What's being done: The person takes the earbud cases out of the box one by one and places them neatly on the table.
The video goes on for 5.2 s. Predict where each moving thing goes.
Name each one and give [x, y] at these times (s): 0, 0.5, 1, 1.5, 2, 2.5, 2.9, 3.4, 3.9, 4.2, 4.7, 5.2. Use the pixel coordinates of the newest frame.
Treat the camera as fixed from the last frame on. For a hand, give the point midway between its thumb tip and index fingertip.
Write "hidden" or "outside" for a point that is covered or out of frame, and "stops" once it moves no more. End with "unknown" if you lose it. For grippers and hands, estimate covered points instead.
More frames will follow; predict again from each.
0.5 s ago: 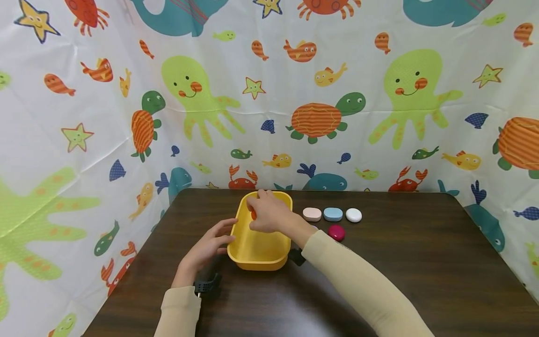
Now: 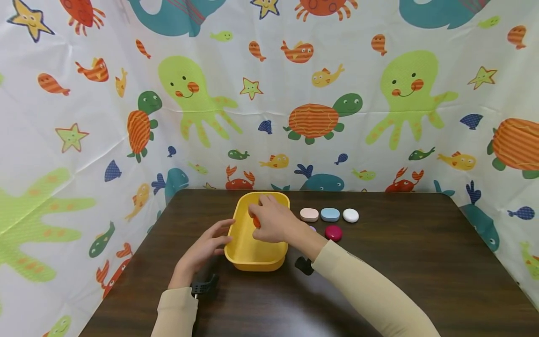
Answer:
orange earbud case: [257, 222] [270, 227] [284, 227] [299, 223] [316, 218] [332, 216] [340, 215] [347, 220] [349, 226] [349, 229] [351, 232] [353, 234]
right hand: [238, 224] [251, 228] [264, 227] [279, 223] [295, 218] [310, 216] [318, 216] [324, 219] [327, 226] [328, 230] stops

